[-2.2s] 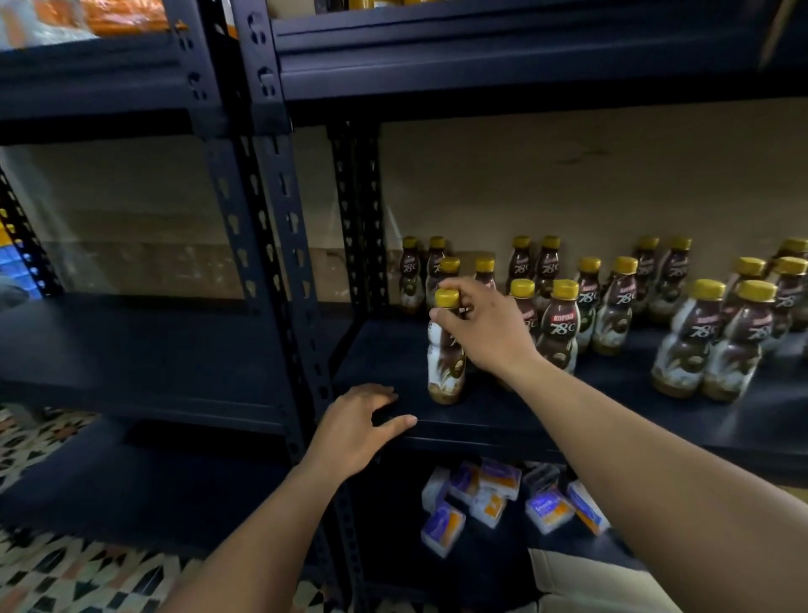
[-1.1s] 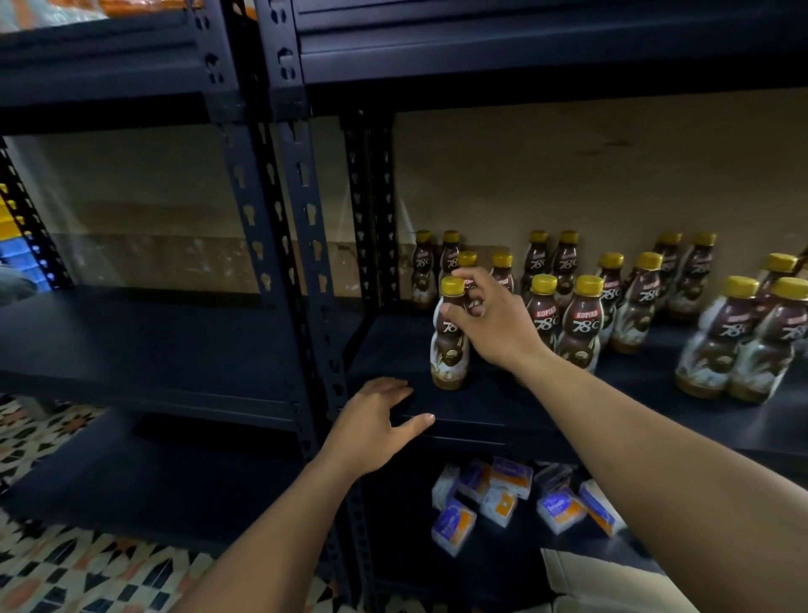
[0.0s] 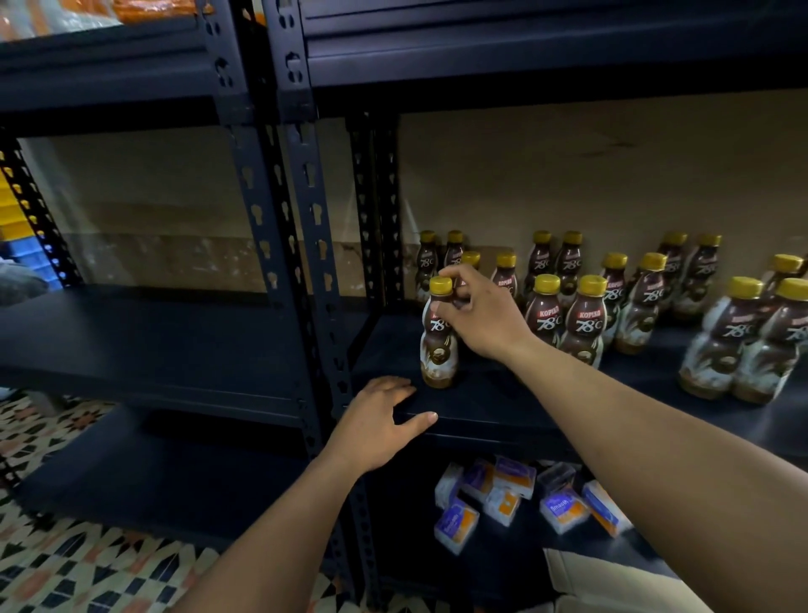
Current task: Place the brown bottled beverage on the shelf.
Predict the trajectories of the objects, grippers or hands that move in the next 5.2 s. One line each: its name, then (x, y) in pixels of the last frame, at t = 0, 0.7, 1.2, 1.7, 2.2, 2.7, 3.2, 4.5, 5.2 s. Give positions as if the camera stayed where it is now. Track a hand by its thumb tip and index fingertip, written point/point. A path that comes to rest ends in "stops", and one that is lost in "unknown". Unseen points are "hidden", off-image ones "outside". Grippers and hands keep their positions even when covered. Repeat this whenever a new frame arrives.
brown coffee bottle with yellow cap: (439, 334) (430, 336) (428, 336) (424, 336) stops
brown coffee bottle with yellow cap: (471, 262) (471, 262) (471, 262) (471, 262) (471, 262) (471, 262) (471, 262) (441, 279) (423, 274)
brown coffee bottle with yellow cap: (505, 277) (505, 277) (505, 277) (505, 277) (505, 277) (505, 277) (505, 277) (469, 280) (454, 284)
left hand: (434, 409)/(414, 379) (412, 414)/(404, 391) (414, 414)/(405, 392) (412, 412)/(404, 391) (413, 412)/(405, 390) (428, 318)/(428, 316) (468, 236)/(468, 224) (435, 266)/(438, 253) (422, 270)/(421, 250)
right hand: (433, 304)/(437, 276) (428, 306)/(429, 273) (425, 308)/(428, 271) (418, 309)/(423, 271) (417, 312)/(424, 268) (447, 262)/(448, 248) (504, 242)/(503, 224) (462, 268)/(454, 252) (447, 273)/(443, 253)

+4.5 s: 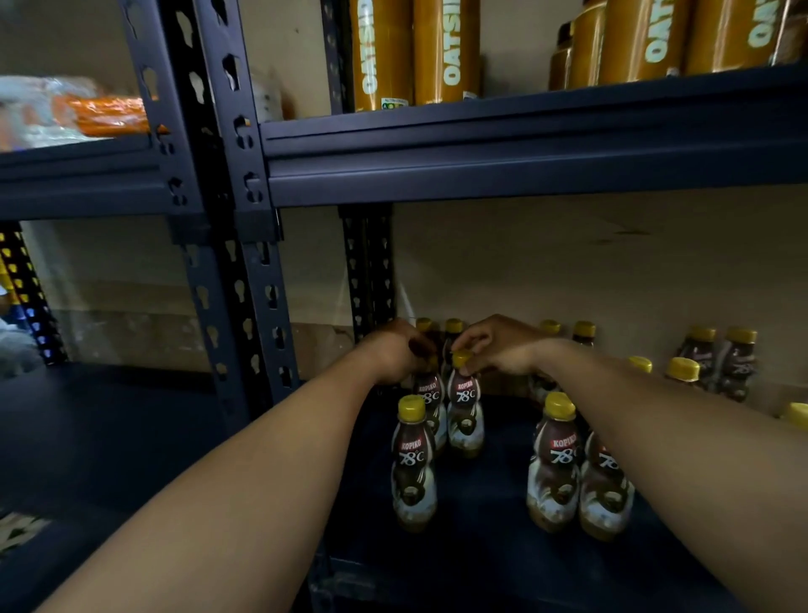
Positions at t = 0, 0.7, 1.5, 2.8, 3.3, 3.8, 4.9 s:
brown coffee bottle with yellow cap: (431, 402) (412, 388) (409, 388) (410, 372) stops
brown coffee bottle with yellow cap: (465, 404) (448, 404) (446, 406) (453, 415) stops
brown coffee bottle with yellow cap: (554, 463) (554, 463) (554, 463) (554, 463) (554, 463) (565, 471) (589, 485)
brown coffee bottle with yellow cap: (606, 478) (606, 478) (606, 478) (606, 478) (606, 478) (621, 481) (646, 490)
left hand: (428, 369)/(433, 352) (414, 372)/(414, 346) (413, 368)/(415, 343) (409, 342)/(415, 341) (543, 356)/(545, 350) (569, 426)/(571, 402) (597, 438)/(600, 407)
right hand: (460, 371)/(450, 351) (443, 376)/(438, 352) (442, 375)/(436, 350) (504, 359)/(499, 332) (642, 379)/(625, 352) (598, 434)/(580, 396) (639, 451)/(622, 406)

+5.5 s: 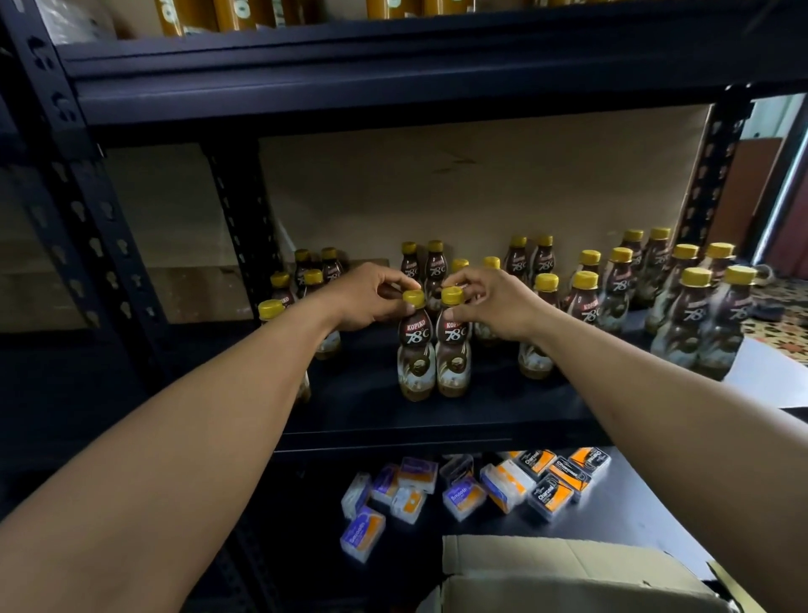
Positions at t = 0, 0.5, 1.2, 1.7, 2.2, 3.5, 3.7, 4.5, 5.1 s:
brown coffee bottle with yellow cap: (460, 268) (460, 268) (460, 268) (452, 274) (413, 280) (410, 286) (410, 287) (410, 277) (410, 277)
brown coffee bottle with yellow cap: (487, 307) (487, 307) (487, 307) (484, 300) (442, 289) (440, 288) (440, 288) (452, 304) (452, 304)
left hand: (414, 309)/(422, 289) (408, 310)/(419, 290) (452, 267)/(457, 250) (442, 275)/(457, 261) (413, 281)/(420, 263) (413, 285)/(421, 265) (412, 284)/(419, 264) (413, 266)/(412, 249) (495, 234)/(493, 229)
right hand: (445, 314)/(443, 288) (439, 314)/(438, 286) (490, 250)/(485, 235) (482, 273)/(475, 259) (439, 272)/(432, 259) (440, 279)/(435, 267) (440, 278)/(434, 266) (452, 270)/(445, 254) (570, 241)/(560, 227)

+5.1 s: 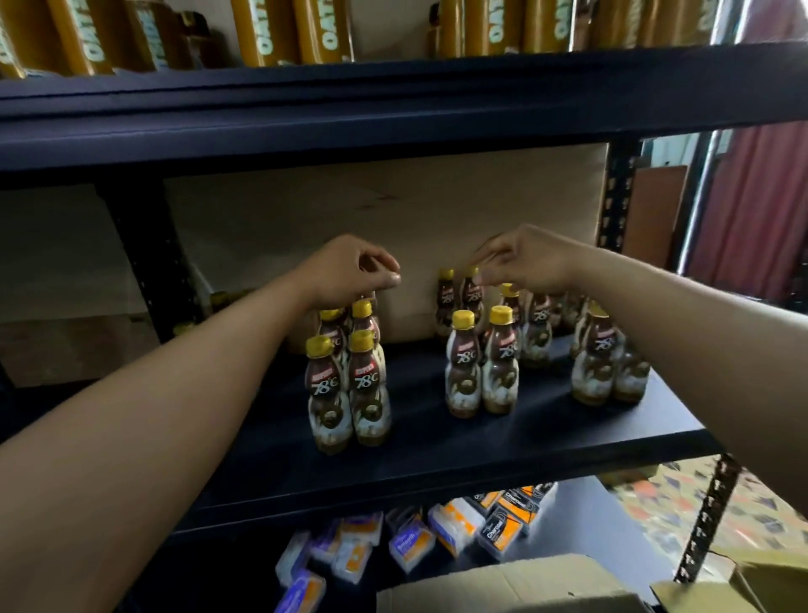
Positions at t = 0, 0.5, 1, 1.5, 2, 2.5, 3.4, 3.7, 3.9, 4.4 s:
brown coffee bottle with yellow cap: (463, 365) (464, 365) (467, 369) (470, 371) (471, 371) (470, 371) (469, 381) stops
brown coffee bottle with yellow cap: (500, 361) (510, 359) (513, 361) (517, 363) (516, 362) (515, 363) stops
brown coffee bottle with yellow cap: (510, 303) (510, 303) (510, 303) (510, 303) (510, 303) (510, 303) (507, 309) (480, 318) (462, 314) (462, 314)
brown coffee bottle with yellow cap: (537, 329) (537, 329) (537, 329) (537, 329) (537, 329) (537, 329) (535, 320) (507, 309) (491, 312) (490, 314)
left hand: (400, 277)/(401, 270) (469, 322)/(469, 301) (480, 329)/(482, 313) (485, 329)/(489, 313) (484, 327)/(490, 314) (487, 321)/(491, 308) (505, 298)/(505, 287) (475, 304)/(482, 290) (459, 304)/(466, 290) (464, 305)/(471, 292)
right hand: (476, 280)/(468, 265) (507, 325)/(492, 298) (502, 336)/(488, 308) (509, 337)/(492, 309) (510, 336)/(495, 310) (511, 333)/(494, 306) (535, 297)/(524, 283) (505, 299)/(497, 286) (489, 298)/(481, 286) (489, 301)/(478, 288)

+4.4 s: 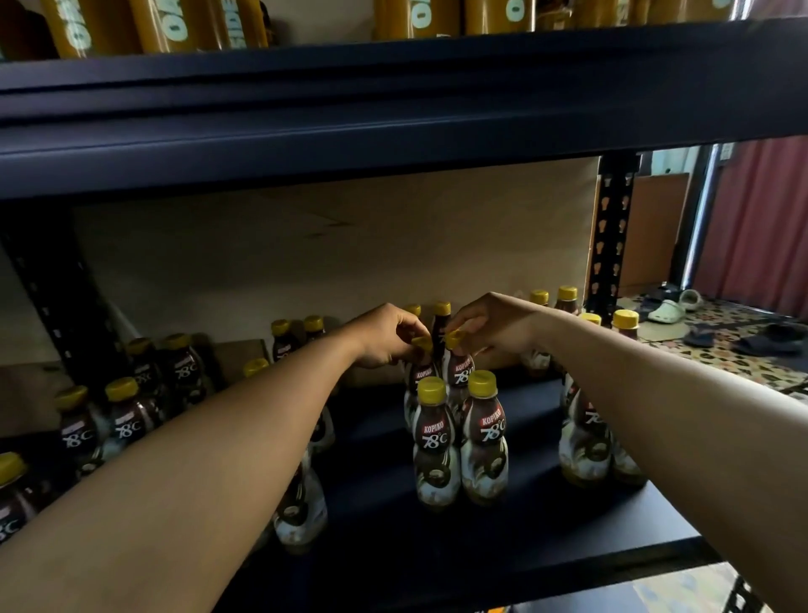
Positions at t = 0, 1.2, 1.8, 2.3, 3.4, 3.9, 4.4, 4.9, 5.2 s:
brown coffee bottle with yellow cap: (458, 368) (461, 369) (460, 369) (465, 349) stops
brown coffee bottle with yellow cap: (586, 431) (586, 431) (586, 431) (586, 431) (587, 424) (594, 419) (614, 419) (620, 422) (619, 423)
brown coffee bottle with yellow cap: (629, 458) (629, 458) (629, 458) (629, 458) (658, 427) (659, 423) (670, 418) (669, 419) (663, 418)
left hand: (426, 356)/(435, 339) (433, 358)/(435, 342) (432, 358)/(435, 341) (438, 350)/(432, 327) (616, 391)/(609, 355) (618, 384)/(619, 356) (640, 382)/(639, 355) (650, 382)/(643, 356) (610, 316)/(607, 303)
right hand: (457, 351)/(445, 333) (458, 352)/(447, 334) (462, 353)/(448, 336) (466, 347)/(456, 323) (632, 383)/(610, 357) (646, 386)/(630, 353) (665, 381)/(648, 347) (662, 377)/(651, 357) (649, 306)/(633, 296)

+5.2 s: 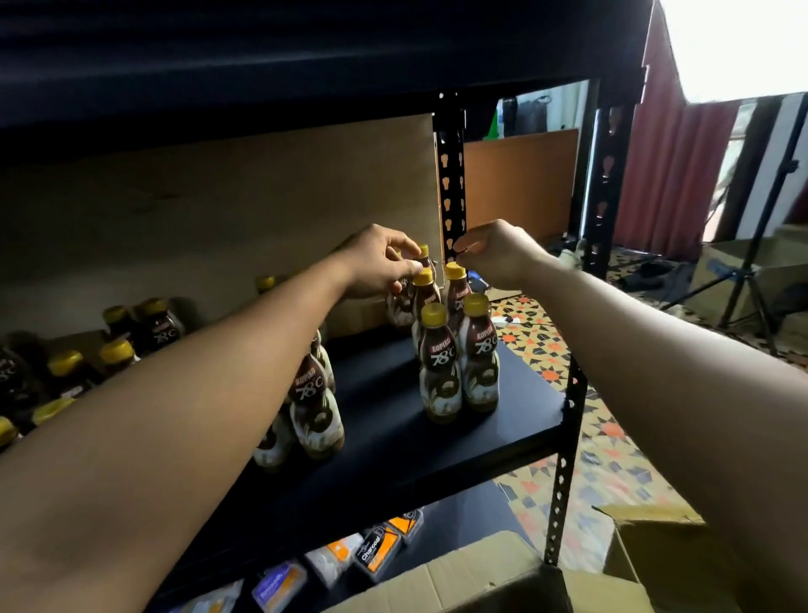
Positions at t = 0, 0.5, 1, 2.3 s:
brown coffee bottle with yellow cap: (424, 301) (422, 304) (411, 316) (410, 319)
left hand: (420, 269)/(422, 257) (430, 283)/(431, 269) (415, 289)/(412, 277) (415, 290)/(410, 276)
right hand: (460, 256)/(452, 248) (450, 281)/(438, 266) (439, 286)/(431, 271) (437, 285)/(430, 264)

